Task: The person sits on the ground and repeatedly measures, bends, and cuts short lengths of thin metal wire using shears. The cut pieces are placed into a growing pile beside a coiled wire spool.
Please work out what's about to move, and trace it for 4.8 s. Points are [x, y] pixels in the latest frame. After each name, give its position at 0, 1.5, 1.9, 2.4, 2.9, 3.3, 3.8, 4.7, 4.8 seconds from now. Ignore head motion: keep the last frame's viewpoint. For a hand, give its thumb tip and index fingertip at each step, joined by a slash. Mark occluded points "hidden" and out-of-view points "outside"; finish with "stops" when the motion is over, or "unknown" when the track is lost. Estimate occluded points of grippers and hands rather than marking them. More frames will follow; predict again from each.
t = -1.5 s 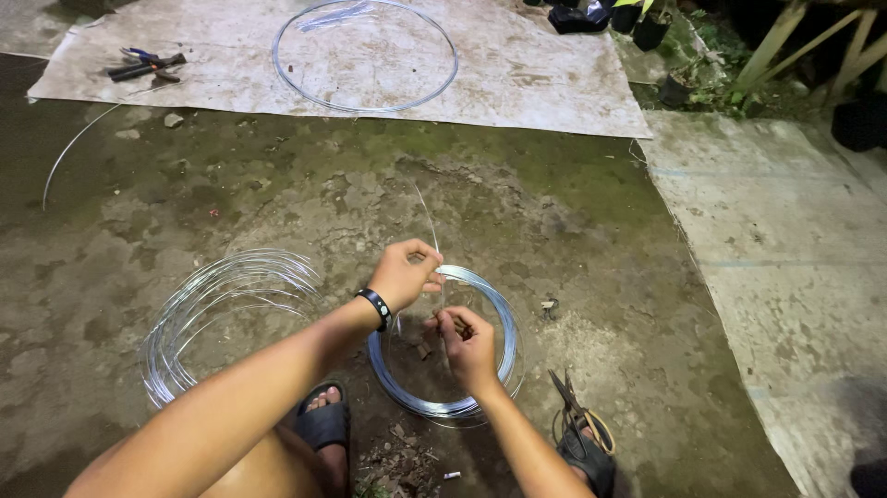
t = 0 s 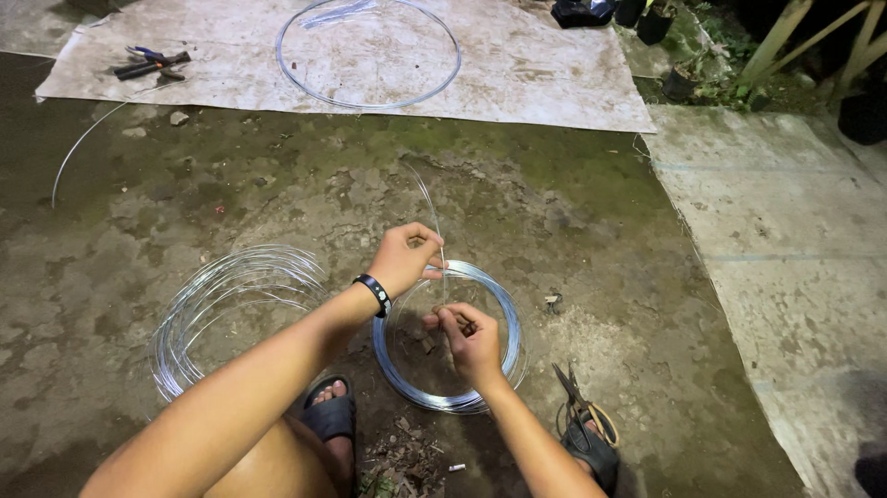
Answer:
thin curved wire length: [443, 270] [511, 294] [503, 292] [502, 291] [513, 289] [498, 286] [509, 293] [501, 295] [501, 295]
left hand: [437, 242]/[441, 243] [487, 327]/[487, 328] [488, 316]/[488, 319] [480, 320]/[484, 320] [478, 326]/[480, 325] [478, 309]/[478, 311] [476, 328]/[478, 330] [469, 318]/[473, 319] [469, 319]/[473, 321]
right hand: [443, 312]/[435, 314] [525, 274]/[514, 269] [511, 278]/[502, 273] [512, 281]/[502, 276] [530, 274]/[518, 268] [501, 283]/[491, 277] [527, 274]/[516, 269] [516, 279]/[506, 275] [516, 279]/[506, 275]

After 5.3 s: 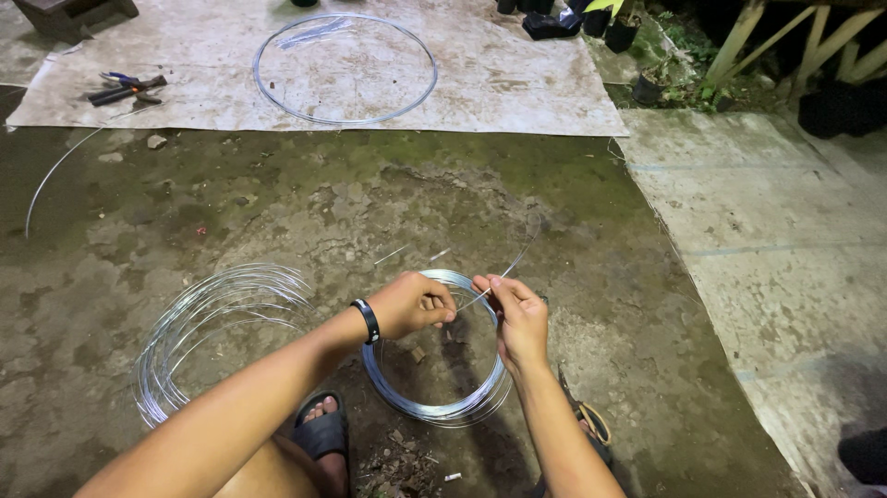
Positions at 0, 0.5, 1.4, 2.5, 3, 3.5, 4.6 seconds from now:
thin curved wire length: [478, 296] [456, 338] [456, 329] [458, 300] [461, 291] [470, 302] [465, 298]
left hand: [451, 316]/[450, 314] [439, 339]/[440, 341] [448, 308]/[441, 289] [455, 296]/[456, 296] [455, 304]/[458, 306] [464, 317]/[465, 320] [458, 309]/[458, 312]
right hand: [498, 282]/[489, 278] [485, 326]/[486, 313] [465, 333]/[464, 338] [461, 322]/[451, 319] [474, 305]/[468, 305] [473, 307]/[471, 311] [576, 380]/[581, 372]

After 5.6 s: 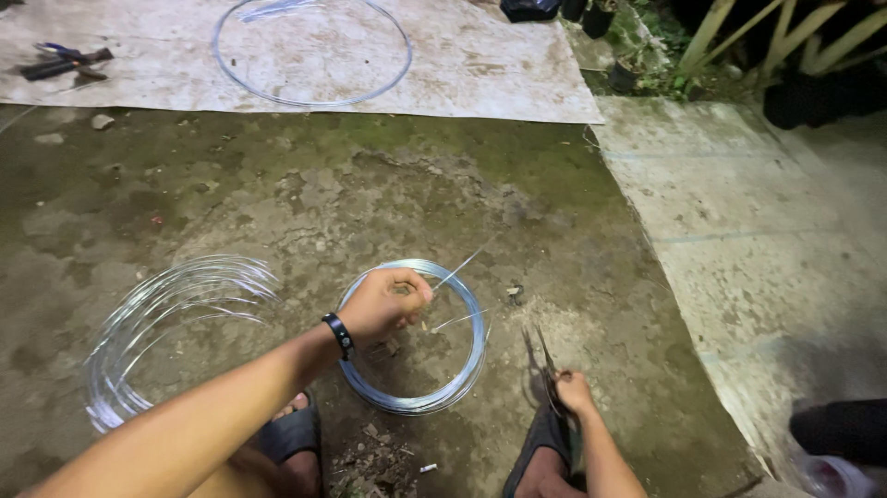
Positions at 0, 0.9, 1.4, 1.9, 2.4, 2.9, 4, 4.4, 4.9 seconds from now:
metal shears: [549, 372] [313, 320] [316, 323] [322, 315] [353, 324] [368, 328] [373, 329] [377, 329] [390, 332]
thin curved wire length: [435, 286] [430, 284] [429, 291] [434, 304] [435, 308] [435, 311] [432, 315] stops
left hand: [426, 299]/[428, 299] [424, 294]/[423, 298] [423, 297]/[421, 302] [425, 310]/[429, 314] [428, 312]/[430, 316] [427, 315]/[429, 320] stops
right hand: [551, 368]/[551, 367] [495, 334]/[464, 310] [448, 364]/[436, 323] [443, 355]/[432, 315] [434, 353]/[433, 320] [433, 349]/[430, 326] [434, 359]/[428, 336] stops

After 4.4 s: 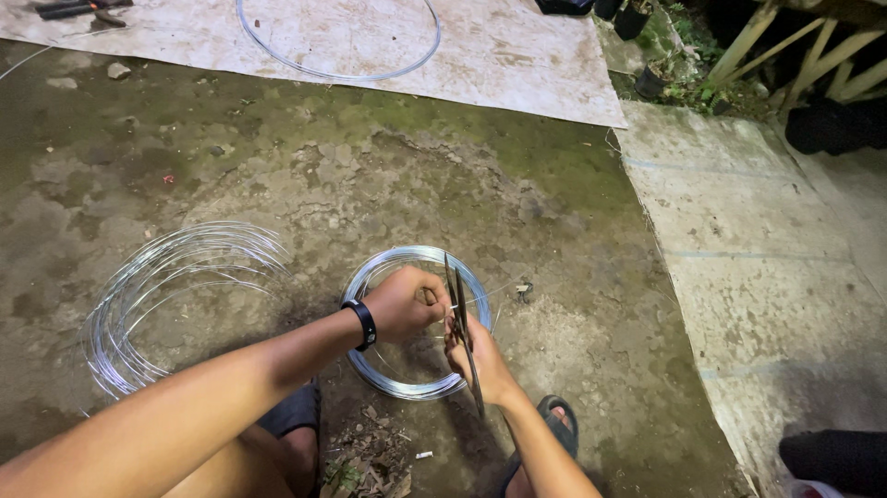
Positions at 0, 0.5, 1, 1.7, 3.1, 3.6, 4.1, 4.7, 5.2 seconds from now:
metal shears: [460, 326] [463, 328] [502, 311] [508, 308] [446, 323] [425, 313] [539, 287] [546, 386] [546, 385]
thin curved wire length: [452, 307] [452, 308] [460, 307] [460, 304] [448, 311] [438, 291] [409, 237] [366, 244] [368, 248]
left hand: [441, 309]/[441, 312] [443, 309]/[444, 313] [452, 308]/[450, 312] [456, 306]/[453, 310] [133, 359]/[155, 343] [316, 287]/[310, 283] [407, 244]/[411, 261] [364, 255]/[369, 277] [367, 247]/[372, 264]
right hand: [450, 347]/[444, 327] [448, 348]/[442, 329] [469, 310]/[467, 309] [466, 304]/[467, 307] [470, 307]/[470, 308] [449, 287]/[451, 291] [516, 275]/[519, 276] [549, 404]/[551, 395] [492, 325]/[501, 311]

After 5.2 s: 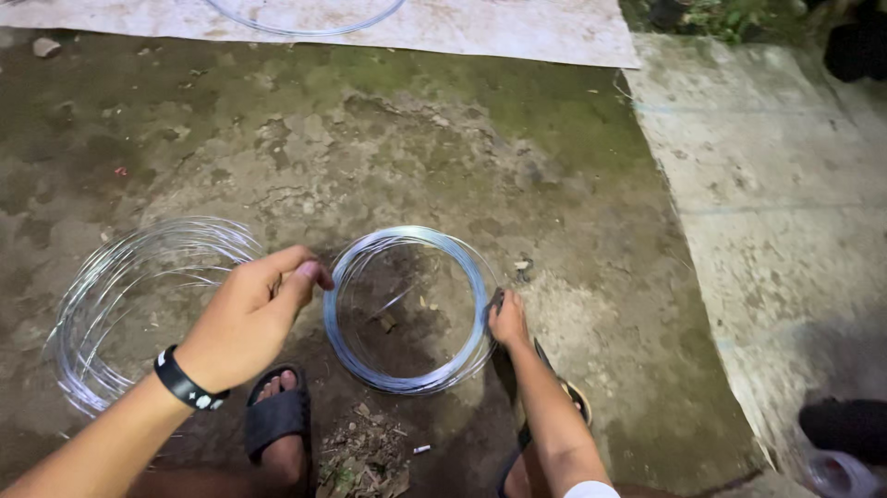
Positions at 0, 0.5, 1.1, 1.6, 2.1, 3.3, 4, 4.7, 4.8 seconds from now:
thin curved wire length: [313, 268] [284, 266] [276, 263] [256, 261] [252, 262] [301, 246] [404, 295] [442, 299] [445, 296]
thin silver wire strand: hidden hidden hidden hidden [374, 360] [544, 210] [443, 278] [458, 288] [459, 289]
left hand: [311, 270]/[322, 287] [280, 280]/[290, 294] [273, 272]/[285, 279] [248, 276]/[265, 283] [252, 275]/[263, 283] [287, 265]/[299, 268] [395, 305]/[393, 292] [429, 311]/[435, 300] [430, 313]/[438, 301]
right hand: [492, 304]/[502, 288] [487, 274]/[490, 262] [491, 271]/[494, 270] [458, 310]/[457, 302] [370, 368]/[376, 358] [553, 216]/[553, 219] [451, 287]/[444, 283] [464, 283]/[447, 286] [467, 283]/[446, 286]

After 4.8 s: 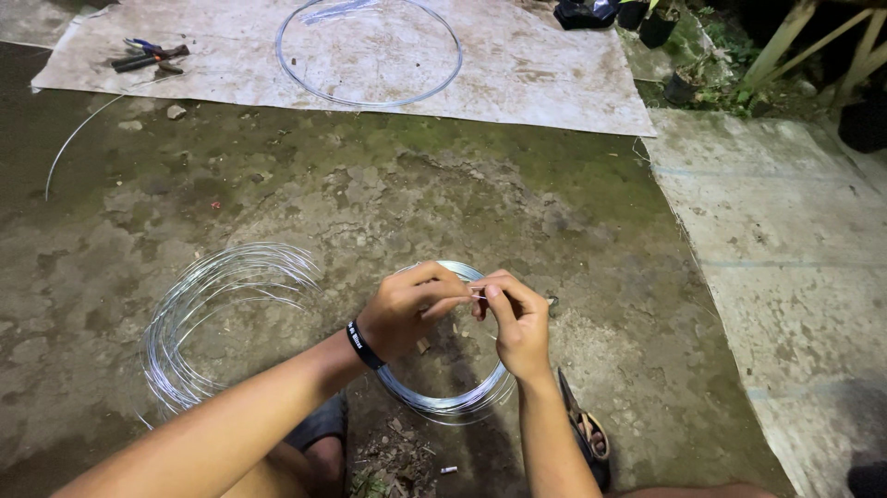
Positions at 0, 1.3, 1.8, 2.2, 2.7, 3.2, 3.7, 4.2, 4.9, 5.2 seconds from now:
left hand: [457, 305]/[464, 294] [456, 290]/[459, 279] [453, 287]/[458, 277] [456, 296]/[459, 285] [455, 307]/[457, 294] [459, 311]/[456, 322] [459, 301]/[457, 310] [457, 301]/[458, 308] [456, 306]/[457, 314] [458, 309]/[458, 316]
right hand: [488, 287]/[471, 290] [485, 286]/[484, 278] [474, 291]/[474, 274] [474, 294]/[475, 281] [472, 303]/[475, 295] [476, 311]/[478, 299] [478, 297]/[478, 293] [473, 299]/[474, 293] [472, 301]/[472, 299] [470, 306]/[471, 309]

